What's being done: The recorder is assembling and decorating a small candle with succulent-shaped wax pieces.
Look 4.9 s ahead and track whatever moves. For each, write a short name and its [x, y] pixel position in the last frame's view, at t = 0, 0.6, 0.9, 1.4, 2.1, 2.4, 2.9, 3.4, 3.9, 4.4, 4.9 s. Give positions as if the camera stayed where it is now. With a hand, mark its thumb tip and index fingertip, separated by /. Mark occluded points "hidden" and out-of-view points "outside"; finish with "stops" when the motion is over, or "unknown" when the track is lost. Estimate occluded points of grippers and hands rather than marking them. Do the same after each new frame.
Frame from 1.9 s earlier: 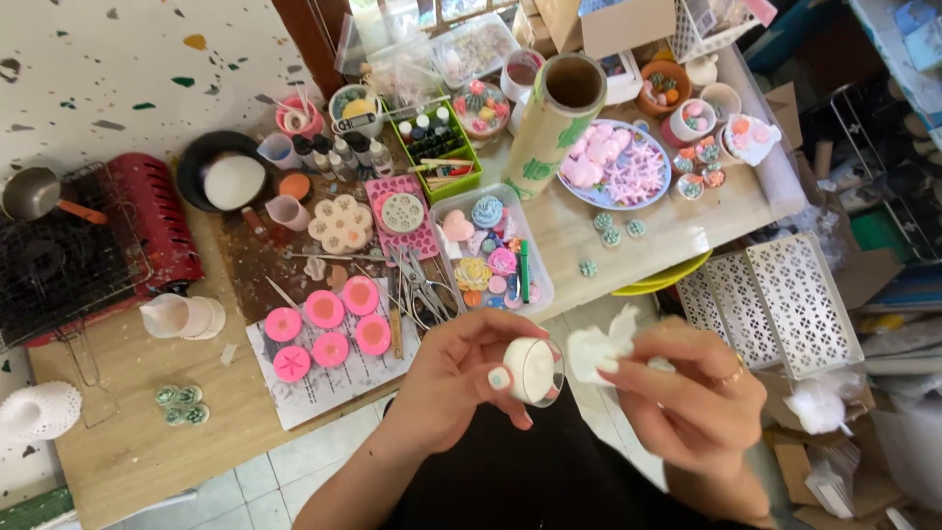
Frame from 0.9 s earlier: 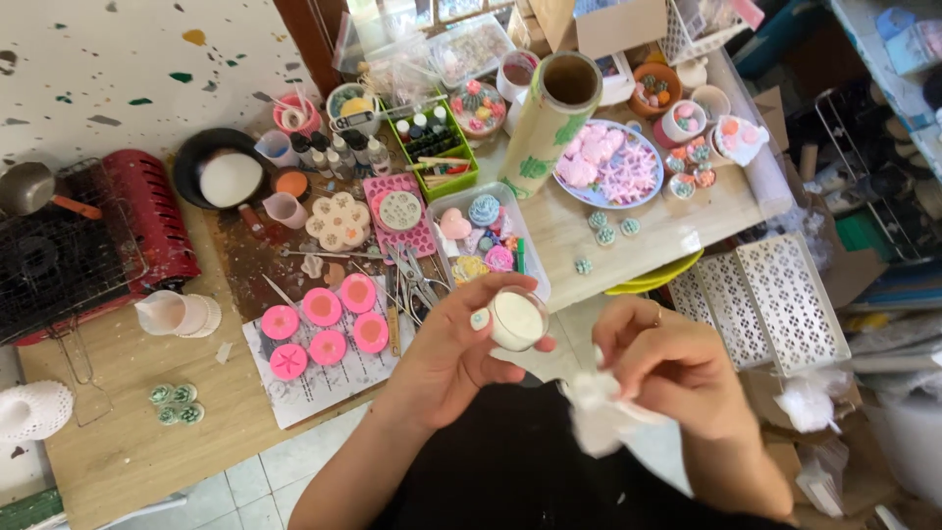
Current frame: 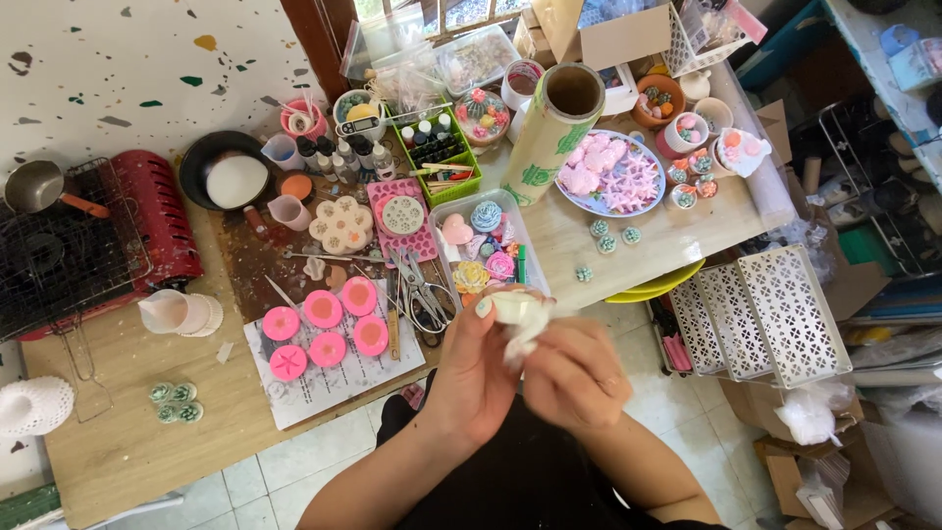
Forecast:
small glass cup of white candle wax: [514, 309] [531, 318] [522, 313] [533, 344] [530, 338] [530, 335] [531, 336] [532, 329] [528, 328] [509, 320] [450, 302]
crumpled white tissue: [524, 330] [551, 370] [510, 416] [637, 401] hidden hidden hidden hidden hidden [627, 321] [595, 321]
left hand: [480, 307]/[518, 295] [500, 329]/[527, 292] [492, 326]/[534, 281] [495, 352]/[555, 309] [486, 325]/[554, 314] [485, 309]/[549, 311] [498, 305]/[544, 322] [499, 298]/[549, 317] [495, 297]/[542, 315] [473, 291]/[526, 306] [426, 309]/[448, 282]
right hand: [533, 338]/[534, 345] [557, 363]/[575, 360] [519, 436]/[524, 433] [598, 383]/[600, 350] [556, 358]/[554, 337] [563, 347]/[555, 318] [554, 345]/[538, 329] [560, 344]/[550, 332] [548, 343]/[539, 328] [568, 321]/[577, 302] [576, 270]/[576, 283]

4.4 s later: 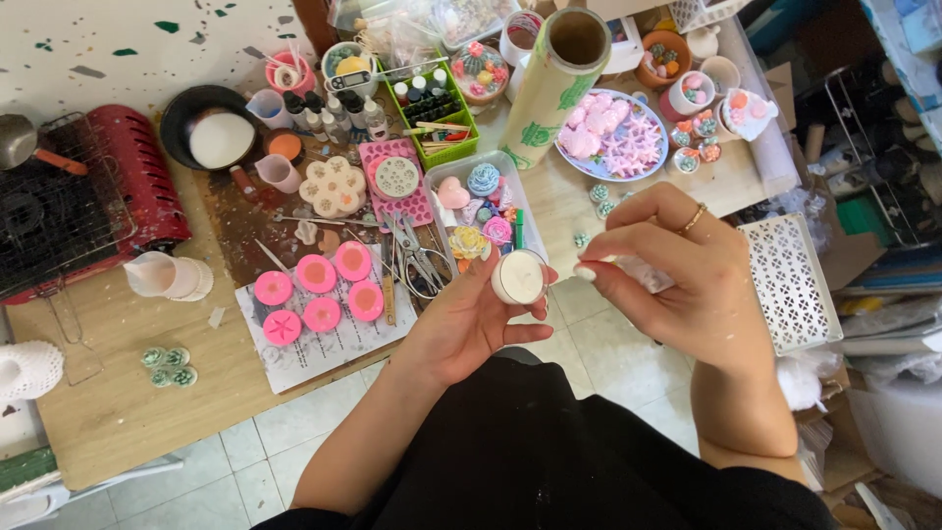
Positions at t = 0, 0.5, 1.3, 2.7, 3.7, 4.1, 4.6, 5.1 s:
small glass cup of white candle wax: [518, 277] [454, 261] [349, 259] [276, 332] [314, 320] [278, 203] [354, 187] [431, 197]
crumpled white tissue: [648, 274] [599, 284] [520, 188] hidden hidden hidden hidden hidden
larger green wax succulent: hidden hidden hidden hidden hidden [381, 126] [432, 167] [498, 181]
smaller green wax succulent: hidden hidden hidden hidden hidden [350, 116] [387, 201] [451, 227]
left hand: [482, 247]/[535, 263] [429, 268]/[452, 240] [330, 275]/[344, 249] [258, 345]/[270, 320] [297, 337]/[307, 314] [265, 218]/[285, 193] [328, 199]/[359, 166] [398, 203]/[443, 184]
right hand: [585, 275]/[596, 254] [581, 232]/[580, 246] [518, 191]/[511, 178] [359, 25]/[348, 21] [342, 69]/[355, 59] [349, 108]/[353, 121] [439, 172]/[406, 169] [521, 193]/[489, 162]

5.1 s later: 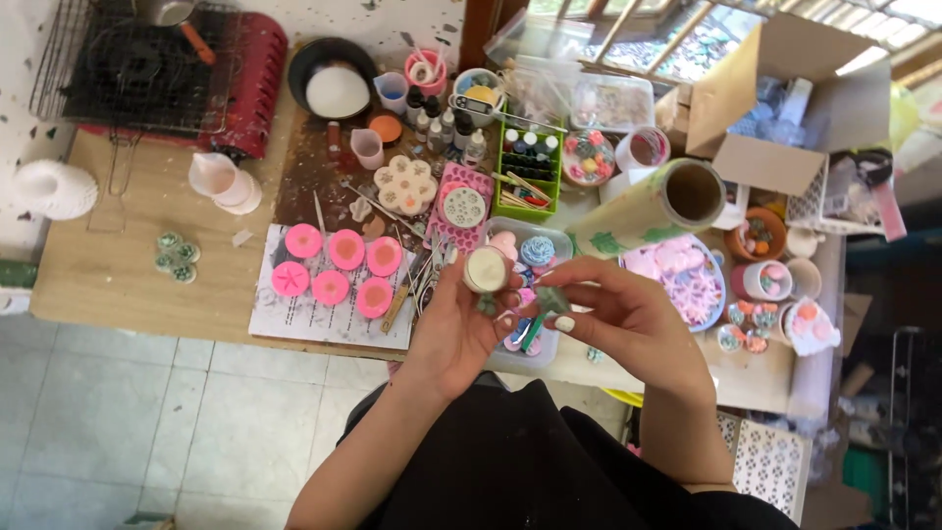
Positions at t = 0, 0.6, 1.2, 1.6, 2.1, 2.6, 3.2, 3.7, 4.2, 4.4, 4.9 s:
small glass cup of white candle wax: [486, 269] [507, 326] [520, 337] [522, 341] [530, 352] [530, 358] [533, 358] [534, 364] [532, 366] [534, 367] [523, 329]
larger green wax succulent: [551, 300] [559, 333] [542, 343] [530, 344] [530, 351] [530, 357] [536, 357] [530, 367] [531, 367] [533, 366] [527, 318]
smaller green wax succulent: [487, 305] [490, 351] [498, 359] [500, 362] [507, 372] [506, 377] [505, 377] [508, 383] [507, 386] [507, 384] [518, 366]
left hand: [454, 258]/[502, 264] [479, 300]/[522, 315] [497, 306]/[531, 326] [495, 305]/[532, 334] [503, 313]/[543, 349] [504, 320]/[545, 354] [503, 317]/[545, 355] [508, 323]/[549, 361] [509, 328]/[547, 361] [510, 327]/[551, 364] [486, 300]/[545, 328]
right hand: [564, 323]/[552, 279] [571, 346]/[555, 316] [557, 332]/[550, 318] [542, 340]/[530, 319] [551, 375]/[545, 348] [553, 375]/[545, 352] [560, 378]/[552, 348] [549, 393]/[537, 372] [544, 397]/[540, 370] [563, 397]/[545, 367] [529, 408]/[545, 386]

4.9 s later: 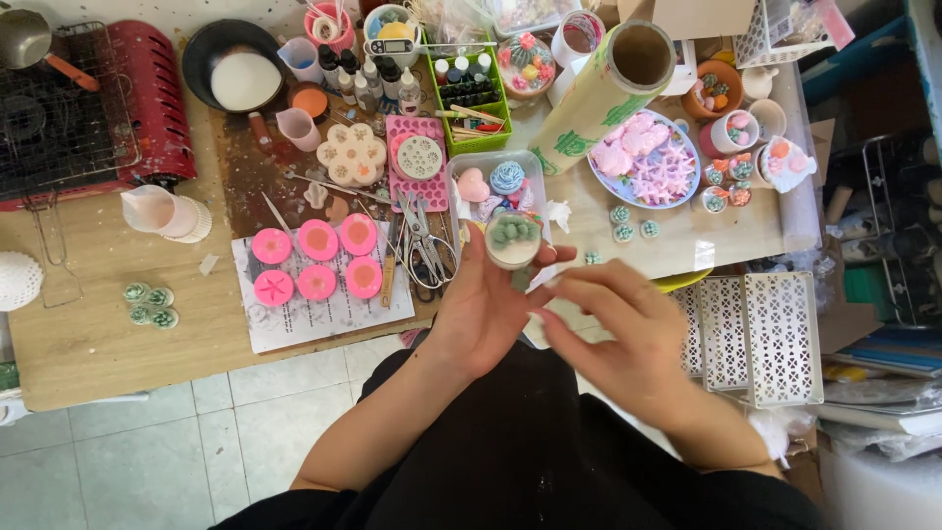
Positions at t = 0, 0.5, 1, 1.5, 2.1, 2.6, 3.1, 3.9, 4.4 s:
small glass cup of white candle wax: [512, 241] [519, 236] [530, 249] [554, 279] [564, 300] [573, 303] [574, 303] [582, 300] [584, 305]
larger green wax succulent: [512, 230] [519, 226] [530, 239] [560, 268] [573, 290] [581, 295] [583, 295] [591, 293] [592, 299]
smaller green wax succulent: [520, 278] [535, 282] [594, 289] [585, 296] [587, 318] [599, 320] [597, 319] [607, 314] [606, 318]
left hand: [466, 228]/[532, 233] [472, 222]/[548, 235] [482, 233]/[545, 235] [514, 251]/[564, 263] [529, 292]/[566, 275] [542, 300]/[572, 274] [543, 304]/[578, 275] [549, 298]/[587, 272] [552, 303]/[589, 276]
right hand: [546, 308]/[554, 279] [533, 302]/[540, 272] [603, 310]/[606, 271] [603, 320]/[607, 307] [611, 335]/[613, 312] [623, 339]/[622, 317] [621, 337]/[622, 318] [632, 332]/[635, 311] [619, 337]/[634, 311]

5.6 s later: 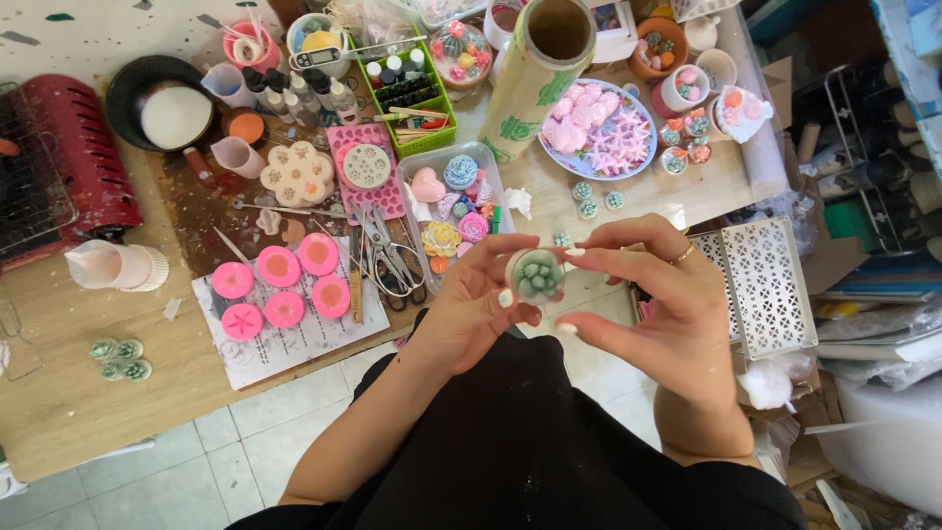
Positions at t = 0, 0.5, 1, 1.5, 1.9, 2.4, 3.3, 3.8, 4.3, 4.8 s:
small glass cup of white candle wax: [534, 277] [521, 265] [493, 257] [466, 242] [464, 242] [449, 238] [342, 202] [300, 201] [288, 195] [292, 190]
larger green wax succulent: [536, 274] [521, 263] [487, 255] [463, 238] [462, 239] [445, 235] [336, 195] [295, 200] [286, 194] [290, 188]
smaller green wax succulent: [542, 293] [538, 274] [539, 240] hidden hidden hidden [437, 161] [351, 35] hidden hidden
left hand: [505, 292]/[532, 243] [498, 291]/[509, 230] [476, 279]/[483, 223] [444, 260]/[459, 210] [455, 270]/[452, 214] [435, 260]/[437, 209] [304, 202]/[340, 165] [271, 214]/[292, 186] [257, 201]/[284, 184] [251, 195]/[291, 177]
right hand: [562, 326]/[577, 258] [549, 288]/[542, 244] [556, 258]/[548, 218] [499, 255]/[492, 233] [478, 251]/[475, 230] [467, 235]/[461, 221] [435, 162]/[424, 147] [340, 23]/[336, 24] [321, 25]/[311, 32] [284, 138]/[243, 111]

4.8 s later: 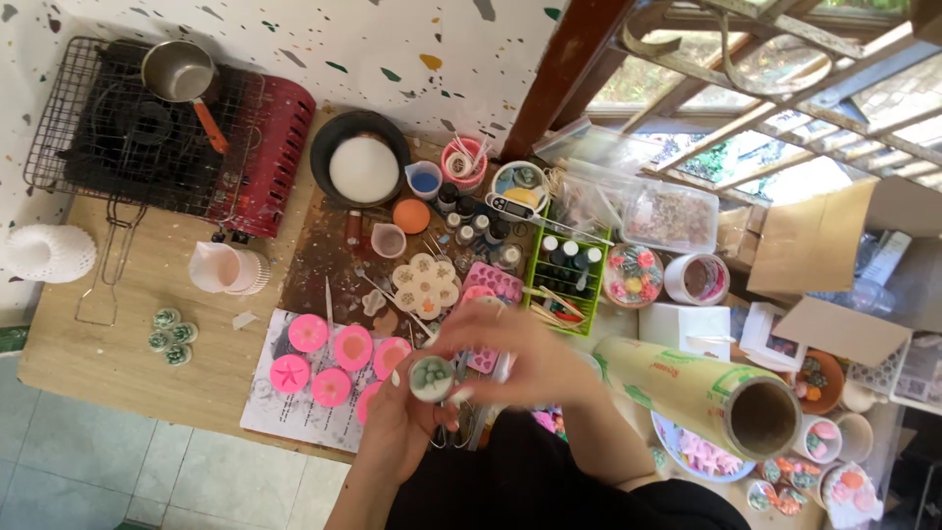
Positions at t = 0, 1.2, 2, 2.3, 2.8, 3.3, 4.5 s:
small glass cup of white candle wax: [431, 378] [439, 376] [416, 375] [416, 376] [454, 380] [514, 524] outside
left hand: [396, 368]/[437, 355] [412, 369]/[448, 362] [393, 369]/[426, 360] [391, 371]/[424, 362] [425, 378]/[458, 357] outside/[526, 496] outside
right hand: [465, 387]/[448, 341] [534, 173]/[539, 166] [541, 197]/[531, 191] [549, 199]/[546, 192] [530, 324]/[525, 335] outside outside

